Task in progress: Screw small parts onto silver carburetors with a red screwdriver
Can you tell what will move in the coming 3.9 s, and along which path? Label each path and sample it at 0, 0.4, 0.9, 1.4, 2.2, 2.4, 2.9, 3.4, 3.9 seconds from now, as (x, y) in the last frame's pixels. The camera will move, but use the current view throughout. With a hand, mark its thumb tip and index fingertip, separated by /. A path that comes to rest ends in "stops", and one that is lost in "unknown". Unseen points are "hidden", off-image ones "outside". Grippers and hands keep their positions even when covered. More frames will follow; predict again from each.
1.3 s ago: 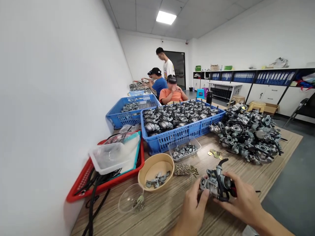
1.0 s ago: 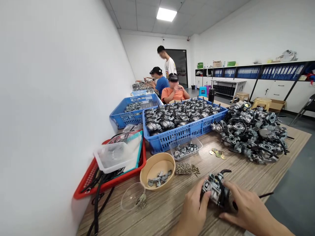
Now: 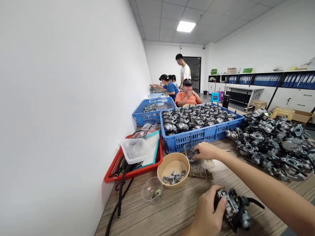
silver carburetor with black hose: (233, 208) (236, 213) (234, 209) (241, 210) (237, 212) (238, 212) stops
red-handled screwdriver: (224, 156) (214, 150) (203, 145) (276, 208) (253, 212) (283, 197) (245, 159) (225, 155) (239, 155)
small silver valve lever: hidden (193, 155) hidden hidden (227, 206) (227, 206) (227, 202) stops
left hand: (224, 198)/(226, 190) (226, 206)/(229, 197) (221, 200)/(224, 192) (238, 222)/(231, 211) (237, 214)/(232, 202) (233, 215)/(231, 203) (234, 215)/(228, 193) (235, 216)/(231, 202) (234, 214)/(226, 198)
right hand: (193, 157)/(194, 153) (191, 157)/(191, 153) (194, 149)/(196, 147) (252, 198)/(249, 198) (233, 203)/(234, 207) (258, 185)/(272, 199) (249, 148)/(252, 149) (223, 150)/(230, 146) (241, 147)/(249, 144)

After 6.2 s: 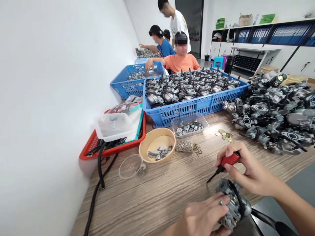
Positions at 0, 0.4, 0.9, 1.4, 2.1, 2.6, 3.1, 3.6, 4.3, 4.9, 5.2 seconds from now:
silver carburetor with black hose: (232, 205) (231, 202) (222, 192) stops
red-handled screwdriver: (222, 167) (236, 162) (263, 159) (252, 161) (251, 160) (250, 158) (247, 154) (245, 152) (240, 150) (238, 150) (237, 150)
small silver valve lever: (221, 203) (219, 197) (211, 187) stops
small brass screw: (208, 182) (209, 178) (213, 179) hidden hidden hidden hidden hidden hidden hidden hidden
left hand: (232, 228)/(232, 205) (227, 225)/(226, 200) (215, 199)/(212, 179) stops
right hand: (227, 164)/(227, 160) (242, 159)/(248, 152) (280, 152)/(297, 145) (264, 154)/(276, 146) (261, 152)/(272, 144) (261, 150)/(271, 141) (257, 142)/(265, 134) (250, 139)/(256, 133) (246, 138)/(250, 132) (242, 137)/(247, 130) (242, 137)/(247, 130)

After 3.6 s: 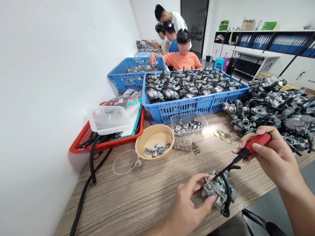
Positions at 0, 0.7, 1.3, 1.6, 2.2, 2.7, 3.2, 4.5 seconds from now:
red-handled screwdriver: (245, 153) (240, 151) (239, 151) (238, 151) (245, 152) (243, 147) (237, 143) (238, 146)
small silver valve lever: (209, 186) (209, 186) (209, 186) (209, 186) (209, 186) (207, 187) (204, 187) (203, 189)
small brass screw: hidden hidden hidden hidden hidden (211, 172) (213, 164) (216, 164)
left hand: (212, 198)/(212, 178) (212, 198)/(212, 178) (211, 198)/(212, 179) (212, 199)/(211, 179) (212, 198)/(212, 179) (209, 200)/(208, 181) (207, 193)/(202, 180) (206, 194)/(199, 181)
right hand: (252, 140)/(257, 135) (247, 139)/(251, 134) (244, 138)/(248, 132) (244, 138)/(248, 132) (252, 140)/(260, 133) (250, 135)/(258, 129) (245, 134)/(248, 129) (245, 138)/(249, 132)

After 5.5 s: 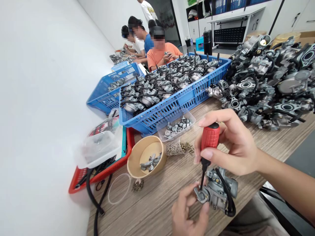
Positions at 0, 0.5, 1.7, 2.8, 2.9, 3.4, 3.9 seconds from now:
silver carburetor with black hose: (218, 191) (218, 191) (223, 202) (221, 190) (226, 192) (226, 188) (218, 192)
red-handled screwdriver: (207, 155) (205, 157) (155, 192) (159, 195) (160, 197) (161, 199) (168, 189)
small silver valve lever: (201, 195) (202, 194) hidden (207, 192) (207, 192) (206, 193) (206, 194)
left hand: (205, 201)/(200, 184) (205, 202)/(200, 183) (203, 201)/(199, 188) (214, 203)/(200, 183) (214, 202)/(201, 183) (215, 203)/(206, 183) (217, 213)/(212, 182)
right hand: (199, 156)/(203, 127) (197, 159)/(197, 132) (159, 185)/(115, 197) (134, 212)/(161, 199) (141, 203)/(162, 199) (124, 222)/(148, 200) (145, 207)/(160, 189)

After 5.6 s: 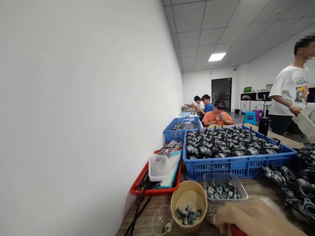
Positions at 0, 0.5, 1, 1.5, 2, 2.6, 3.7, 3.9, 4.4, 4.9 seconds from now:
red-handled screwdriver: hidden hidden outside (274, 233) (270, 233) outside outside outside outside outside

